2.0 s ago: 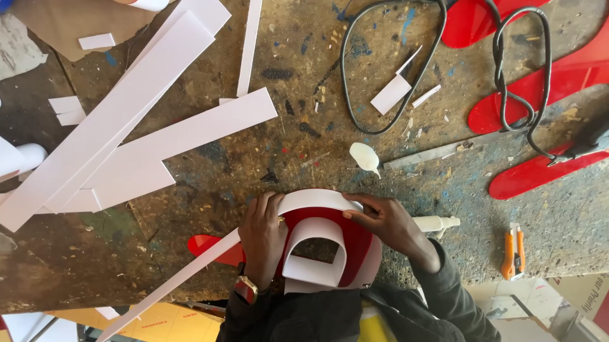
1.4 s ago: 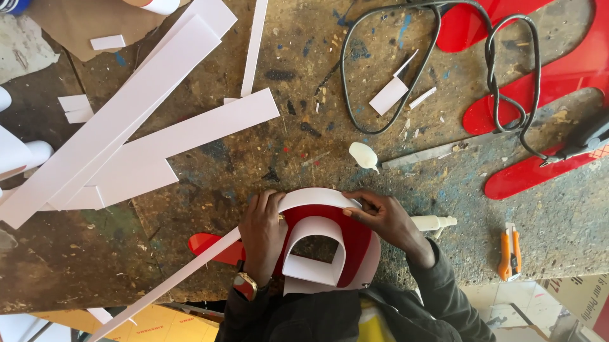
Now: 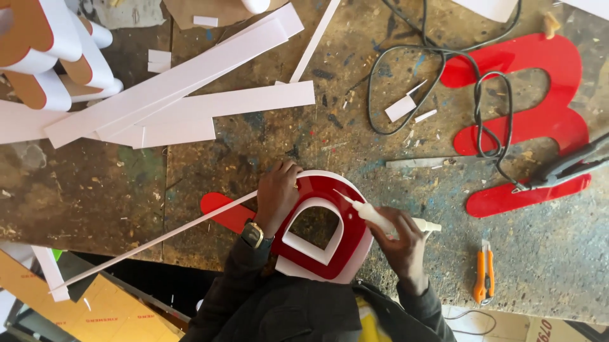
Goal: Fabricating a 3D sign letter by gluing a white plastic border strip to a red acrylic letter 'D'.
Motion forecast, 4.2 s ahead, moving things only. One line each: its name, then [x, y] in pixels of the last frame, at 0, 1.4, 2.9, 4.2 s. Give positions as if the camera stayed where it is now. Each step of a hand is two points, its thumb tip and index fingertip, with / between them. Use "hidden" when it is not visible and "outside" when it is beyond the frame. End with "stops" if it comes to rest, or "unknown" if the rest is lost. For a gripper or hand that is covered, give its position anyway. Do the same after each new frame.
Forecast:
small glue bottle with pointed nozzle: [369, 214] [355, 208] [351, 206] [377, 151]
small white spray bottle: [424, 226] [424, 226] [424, 226] [400, 227]
right hand: [365, 223]/[377, 211] [346, 212]/[354, 206] [343, 208]/[351, 204] [399, 227]/[398, 212]

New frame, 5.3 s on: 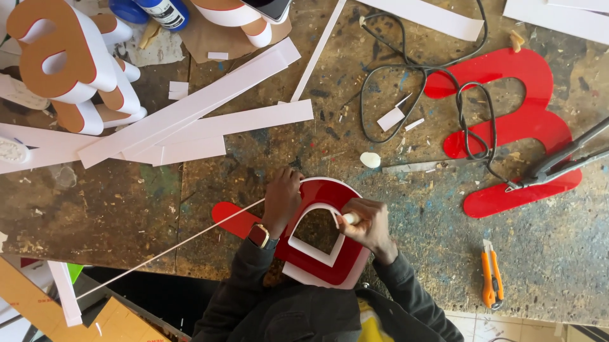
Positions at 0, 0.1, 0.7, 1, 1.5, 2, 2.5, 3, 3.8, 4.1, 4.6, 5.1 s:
red acrylic letter with white inner border: [317, 232] [316, 231] [318, 230] [316, 230] [320, 227] [322, 212] [322, 210] [318, 220] [318, 239] [319, 248] [320, 241] [324, 231]
long white plastic border strip: [228, 219] [228, 218] [229, 218] [227, 217] [235, 212] [247, 196] [249, 194] [234, 206] [232, 198] [247, 178] [268, 168] [272, 162]
small white spray bottle: [350, 219] [345, 219] [357, 219] [339, 220] [413, 189] stops
left hand: [290, 188]/[300, 182] [290, 188]/[300, 182] [292, 187]/[300, 181] [292, 186]/[300, 181] [291, 190]/[300, 180] [294, 192]/[302, 180] [298, 189]/[303, 180] [298, 190]/[302, 179] [324, 192]/[329, 187] [345, 195]/[346, 201] [348, 198]/[349, 201] [337, 194]/[347, 190]
right hand: [335, 217]/[346, 221] [330, 214]/[340, 220] [346, 216]/[356, 216] [326, 221]/[339, 215] [403, 191]/[422, 186] [346, 180]/[344, 176] [345, 182]/[345, 180] [350, 185]/[342, 182] [373, 234]/[366, 227] [376, 274]/[360, 276] [372, 227]/[367, 230] [364, 211]/[364, 211]

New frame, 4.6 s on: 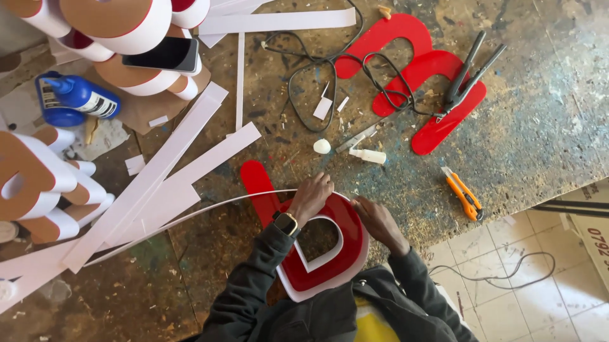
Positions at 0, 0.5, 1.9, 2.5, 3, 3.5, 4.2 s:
red acrylic letter with white inner border: [316, 237] [315, 226] [315, 215] [314, 225] [313, 230] stops
long white plastic border strip: [243, 197] [244, 191] [246, 208] [240, 219] [232, 226] stops
small glue bottle with pointed nozzle: [322, 146] [322, 146] [322, 146] [322, 146] [340, 175] [350, 208] [345, 208]
left hand: [323, 191]/[325, 193] [312, 192]/[318, 185] [287, 197]/[292, 195] stops
right hand: [349, 202]/[349, 208] [339, 194]/[340, 194] [340, 193]/[340, 192] [340, 172]/[346, 178] [340, 183]/[346, 172] [346, 214]/[348, 204] [337, 213]/[343, 204]

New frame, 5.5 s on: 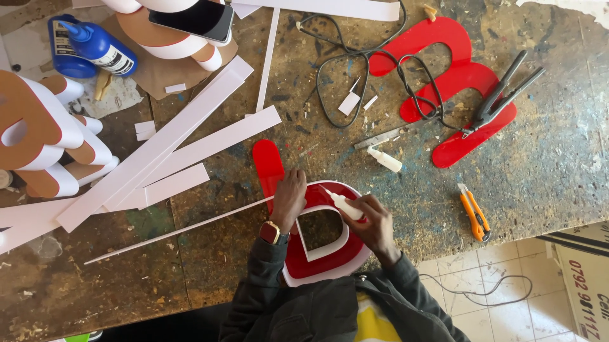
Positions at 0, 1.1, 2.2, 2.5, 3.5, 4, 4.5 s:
red acrylic letter with white inner border: [319, 229] [320, 230] [319, 229] [320, 228] [314, 200] [312, 203] [312, 206]
long white plastic border strip: [236, 211] [237, 209] [235, 210] [238, 208] [245, 191] [242, 193] [236, 201]
small glue bottle with pointed nozzle: [346, 206] [336, 151] stops
small white spray bottle: [385, 161] [388, 188] [354, 216] [373, 180] [381, 158] stops
left hand: [294, 193]/[300, 180] [294, 195]/[301, 182] [294, 193]/[300, 179] [295, 195]/[299, 182] [295, 183]/[298, 178] [292, 186]/[298, 178] [272, 202]/[280, 190]
right hand: [340, 211]/[346, 203] [398, 184]/[380, 192] [340, 217]/[351, 219] [365, 179]/[377, 175] [325, 179]/[324, 176] [313, 178]/[313, 178] [313, 180]/[313, 178]

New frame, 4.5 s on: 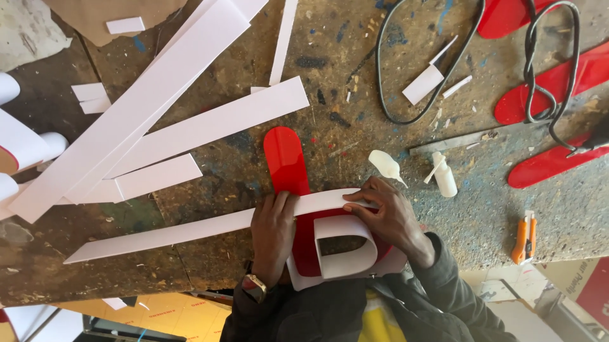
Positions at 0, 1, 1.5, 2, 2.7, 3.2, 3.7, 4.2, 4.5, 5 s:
long white plastic border strip: [240, 220] [231, 217] [232, 216] [229, 217] [224, 213] stops
small glue bottle with pointed nozzle: [384, 164] [384, 164] [384, 164] [384, 164] [384, 164] [387, 245] [363, 229] [362, 222] stops
left hand: [286, 211]/[297, 199] [290, 209]/[303, 195] [289, 208]/[302, 196] [289, 207]/[304, 195] [289, 200]/[300, 197] [299, 194]/[303, 192] [299, 201]/[303, 201] stops
right hand: [346, 207]/[345, 199] [343, 205]/[330, 193] [343, 206]/[328, 192] [344, 206]/[328, 194] [380, 191]/[409, 161] [379, 265]/[391, 244] [360, 248]/[363, 236] [358, 241]/[359, 230] [358, 240]/[358, 229] [351, 238]/[353, 226]

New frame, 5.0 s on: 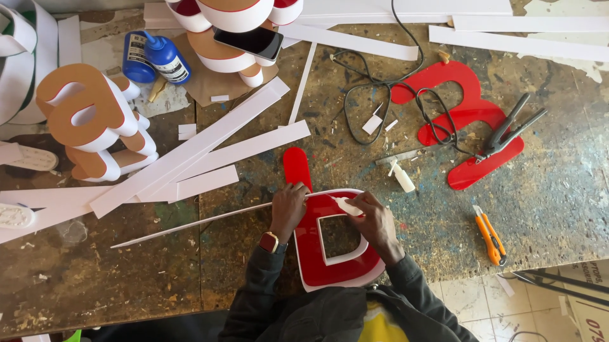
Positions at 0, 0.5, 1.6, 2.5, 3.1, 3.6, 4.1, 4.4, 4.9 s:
long white plastic border strip: [251, 208] [251, 208] [258, 207] [255, 208] [257, 209] [254, 210] [256, 211] [257, 211] [263, 214]
small glue bottle with pointed nozzle: [349, 206] [345, 206] [349, 159] stops
small white spray bottle: [402, 178] [402, 178] [402, 178] [376, 203] [376, 217] [370, 213] [412, 202] [431, 190] [434, 192]
right hand: [345, 215]/[345, 202] [344, 215]/[342, 202] [358, 163]/[366, 138] [372, 210]/[370, 200] [368, 209]/[368, 215] [361, 207]/[363, 211] [407, 193]/[411, 198] [422, 192]/[443, 192] [388, 216]/[387, 213]

